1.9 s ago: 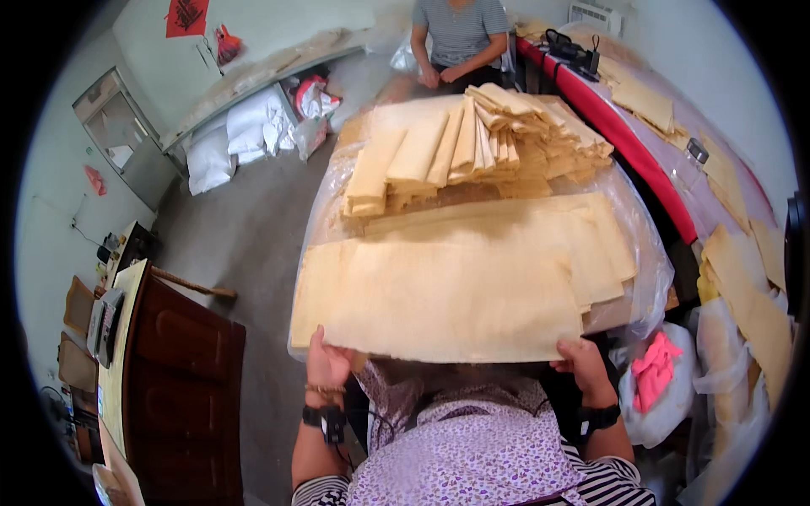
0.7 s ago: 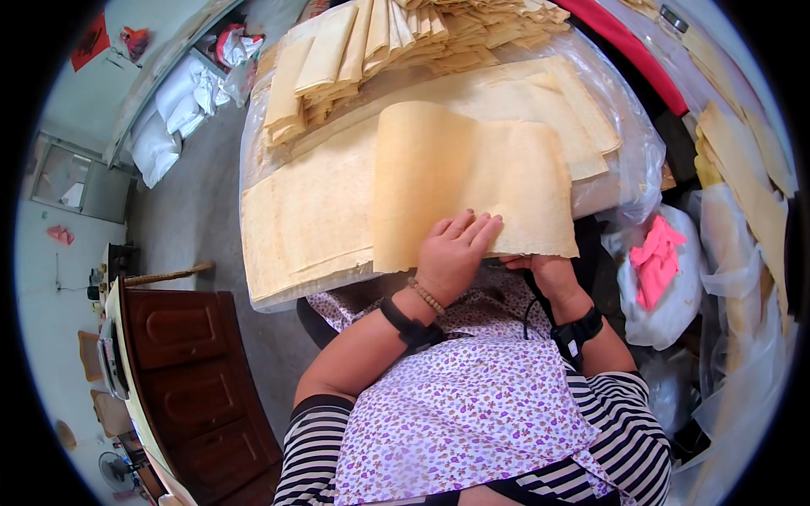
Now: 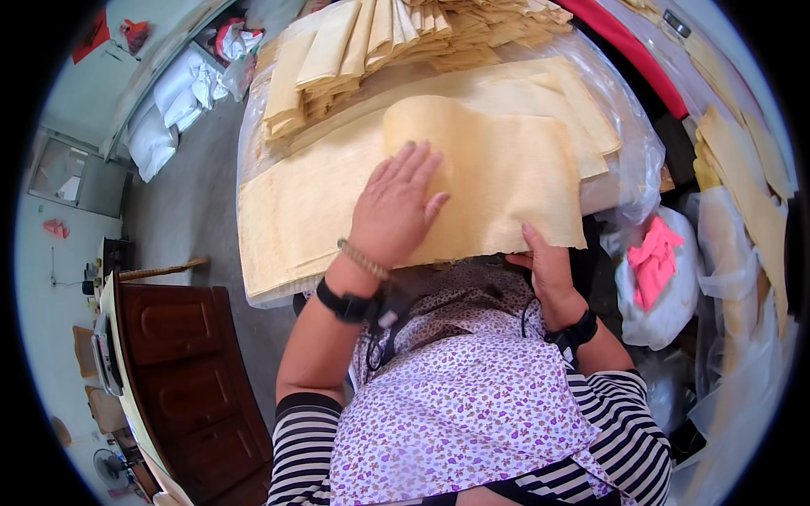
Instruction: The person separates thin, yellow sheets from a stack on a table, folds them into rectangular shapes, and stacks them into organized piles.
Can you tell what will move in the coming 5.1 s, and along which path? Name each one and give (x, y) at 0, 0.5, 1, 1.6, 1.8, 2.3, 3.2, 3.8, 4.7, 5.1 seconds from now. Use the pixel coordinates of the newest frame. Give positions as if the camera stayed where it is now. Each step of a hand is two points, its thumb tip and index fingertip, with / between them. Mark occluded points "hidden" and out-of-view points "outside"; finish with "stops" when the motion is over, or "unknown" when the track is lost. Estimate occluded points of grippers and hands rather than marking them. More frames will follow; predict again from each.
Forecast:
thin yellow sheet: (481, 181) (478, 185) (441, 177) (394, 181) (380, 202) (359, 173) (345, 169) (368, 208) (365, 197) (377, 192)
left hand: (441, 195)/(437, 156) (427, 205)/(419, 168) (439, 230)/(450, 209) (411, 239)/(414, 216) (368, 263)/(380, 244) (348, 212)/(349, 230) (363, 221)/(355, 191) (326, 237)/(332, 237) (396, 222)/(371, 183) (349, 233)/(352, 207)
right hand: (525, 223)/(524, 212) (542, 217)/(533, 214) (500, 237)/(479, 236) (466, 284)/(453, 267) (473, 290)/(459, 271) (447, 245)/(431, 237) (428, 175)/(409, 157) (435, 158)/(432, 166) (392, 162)/(397, 134) (434, 179)/(433, 145)

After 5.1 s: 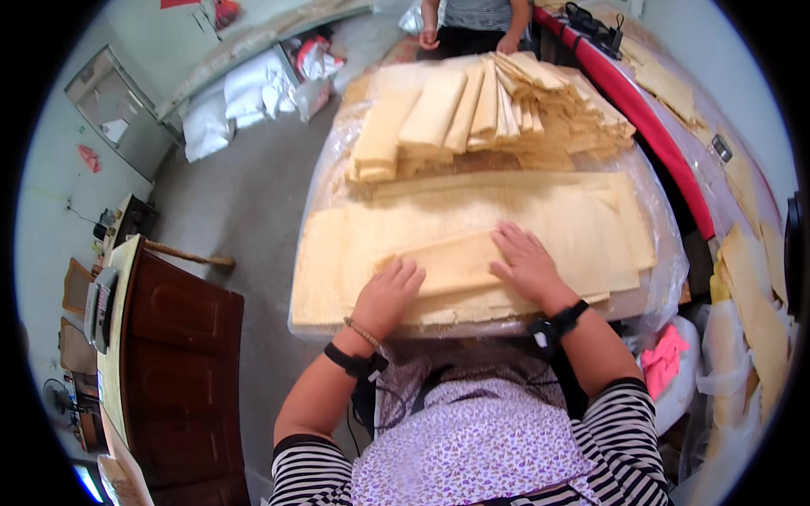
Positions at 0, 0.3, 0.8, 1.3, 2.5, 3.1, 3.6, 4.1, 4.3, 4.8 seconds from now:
thin yellow sheet: (452, 263) (430, 166) (451, 99) (442, 104) stops
left hand: (409, 291)/(419, 269) (380, 216)/(388, 191) (477, 149)/(460, 133) (379, 351)/(377, 347) (376, 372)/(383, 360) (377, 368)/(388, 358) stops
right hand: (496, 262)/(501, 231) (579, 246)/(588, 220) (574, 247)/(584, 223) (578, 245)/(585, 228) (580, 243)/(584, 227) (584, 242)/(588, 227) stops

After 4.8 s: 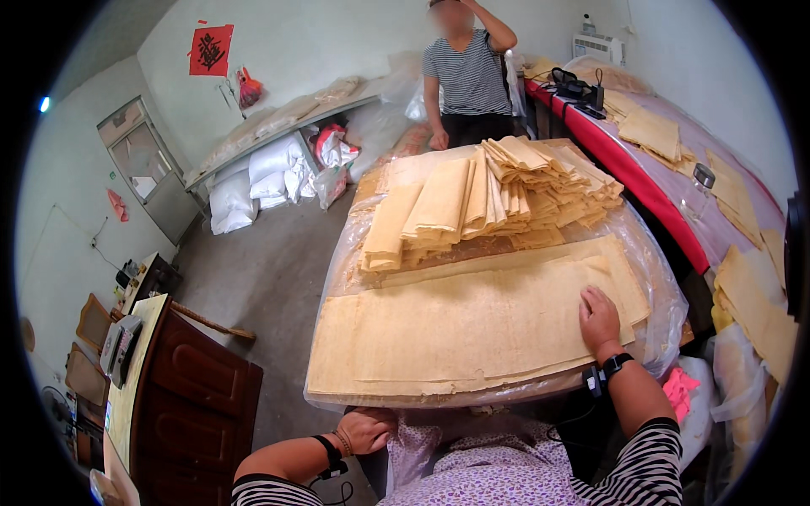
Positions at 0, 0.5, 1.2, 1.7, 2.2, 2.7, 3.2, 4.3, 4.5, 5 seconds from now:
left hand: (386, 434)/(394, 426) (387, 434)/(393, 425) (386, 433)/(393, 424) (385, 433)/(394, 423) (384, 431)/(391, 423) (385, 428)/(390, 420) (378, 429)/(384, 423) (376, 432)/(378, 427) (367, 435)/(372, 430) (368, 436)/(371, 430)
right hand: (584, 306)/(585, 293) (584, 305)/(585, 293) (584, 305)/(584, 293) (584, 303)/(585, 293) (583, 304)/(584, 293) (583, 302)/(583, 291) (582, 269)/(574, 284) (689, 406)/(669, 379) (686, 414)/(627, 364) (695, 404)/(654, 350)

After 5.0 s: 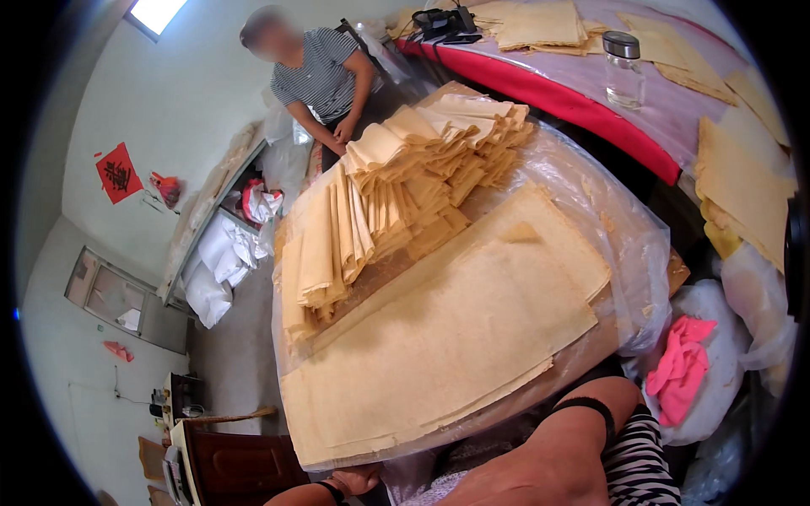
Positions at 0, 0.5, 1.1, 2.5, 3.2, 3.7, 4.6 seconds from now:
right hand: outside (672, 421)/outside (667, 408)/outside (686, 466)/outside outside unknown

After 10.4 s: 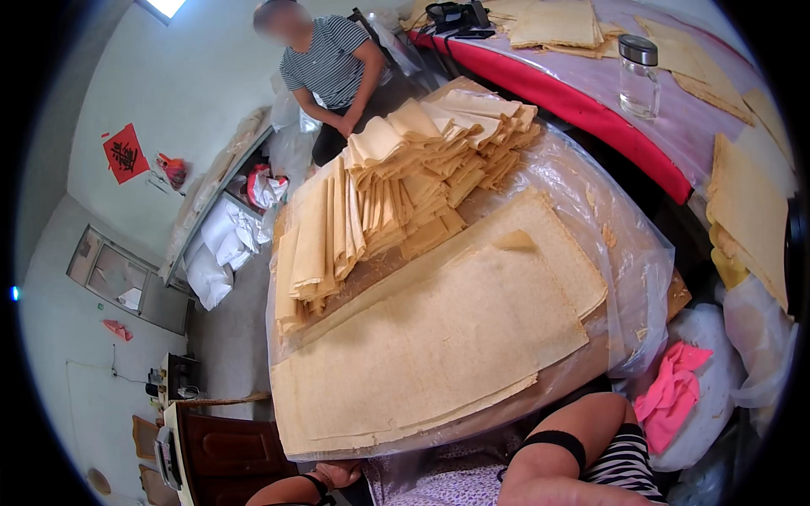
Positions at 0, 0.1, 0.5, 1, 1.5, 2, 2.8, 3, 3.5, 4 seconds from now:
thin yellow sheet: (437, 339) (437, 339) (437, 339) (437, 339) (437, 339) (434, 344) (402, 373) (401, 372) (397, 358) (431, 335)
left hand: (358, 470)/(361, 462) (359, 470)/(362, 462) (359, 471)/(365, 460) (367, 463)/(373, 448) (378, 447)/(379, 438) (365, 468)/(374, 464) (308, 450)/(317, 441) (309, 444)/(306, 434) (317, 417)/(319, 412) (416, 406)/(416, 384)

